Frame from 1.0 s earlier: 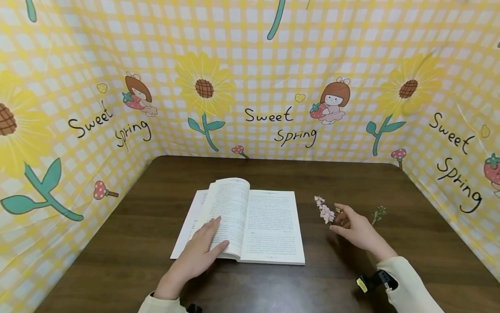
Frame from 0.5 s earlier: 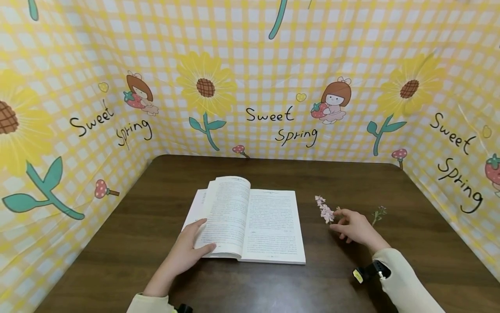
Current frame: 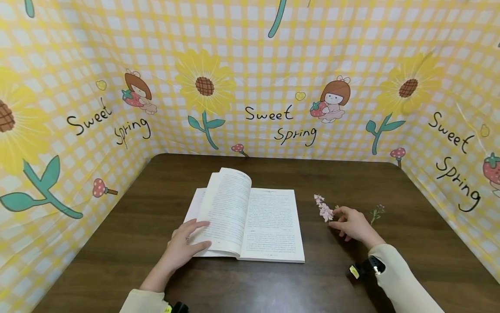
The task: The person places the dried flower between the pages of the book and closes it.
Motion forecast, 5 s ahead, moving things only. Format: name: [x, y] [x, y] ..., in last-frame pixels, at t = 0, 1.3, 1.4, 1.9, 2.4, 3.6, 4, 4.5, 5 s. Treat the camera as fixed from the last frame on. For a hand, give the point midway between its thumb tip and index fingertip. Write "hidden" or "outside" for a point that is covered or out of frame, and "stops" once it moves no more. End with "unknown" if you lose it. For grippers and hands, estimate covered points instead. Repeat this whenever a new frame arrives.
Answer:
pink dried flower sprig: [323, 209] [318, 213] [318, 213] [318, 214] [319, 214] [312, 198] [304, 195] [289, 195] [276, 198]
right hand: [321, 220] [326, 227] [326, 227] [323, 226] [324, 228] [313, 218] [305, 216] [290, 217] [276, 219]

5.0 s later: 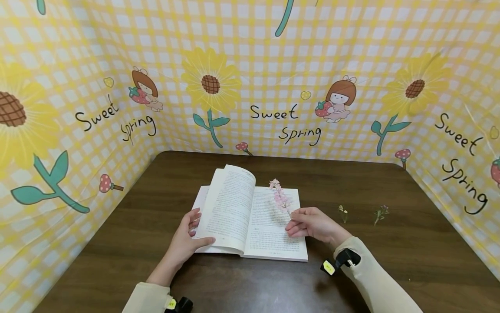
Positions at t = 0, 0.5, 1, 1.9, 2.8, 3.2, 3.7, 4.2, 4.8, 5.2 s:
pink dried flower sprig: [280, 197] [271, 202] [266, 212] stops
left hand: [199, 222] [199, 222] [200, 222] [199, 222] [200, 222] [202, 223] [215, 232] [226, 236] [246, 241] [246, 240]
right hand: [280, 218] [270, 221] [267, 225] [269, 224] [281, 222] [288, 225] [303, 225] [323, 222] [339, 224] [344, 224]

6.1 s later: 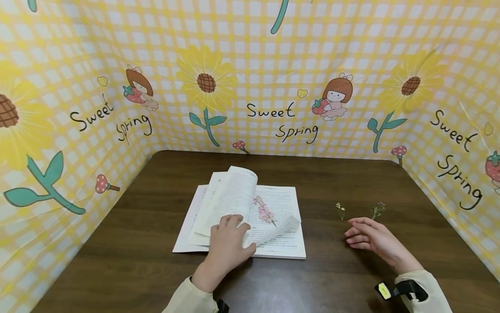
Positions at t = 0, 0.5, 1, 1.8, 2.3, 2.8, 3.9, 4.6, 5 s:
left hand: [243, 235] [252, 239] [242, 228] [215, 223] [206, 224] [201, 226] stops

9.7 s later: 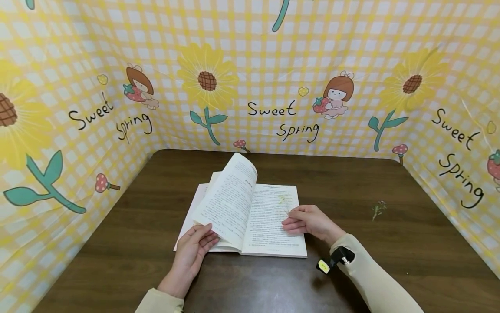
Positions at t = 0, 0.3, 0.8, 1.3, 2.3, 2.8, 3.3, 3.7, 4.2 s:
small yellow dried flower sprig: [284, 202] [278, 205] [275, 210] stops
left hand: [202, 226] [202, 226] [202, 226] [202, 226] [209, 233] [216, 236] [236, 230] [253, 246] [248, 245]
right hand: [278, 215] [275, 216] [274, 220] [274, 221] [281, 222] [298, 226] [315, 229] [329, 221] [349, 214]

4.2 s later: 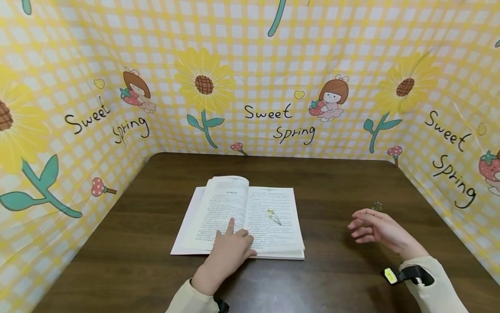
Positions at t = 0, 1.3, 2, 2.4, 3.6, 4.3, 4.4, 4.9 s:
green dried sprig with purple buds: [377, 206] [377, 206] [377, 206] [377, 206] [368, 207] [370, 209] [370, 209] [367, 204]
left hand: [245, 248] [226, 233] [214, 235] stops
right hand: [346, 215] [352, 218] [361, 218] [369, 218] [366, 223] [366, 223] [366, 223] [362, 218]

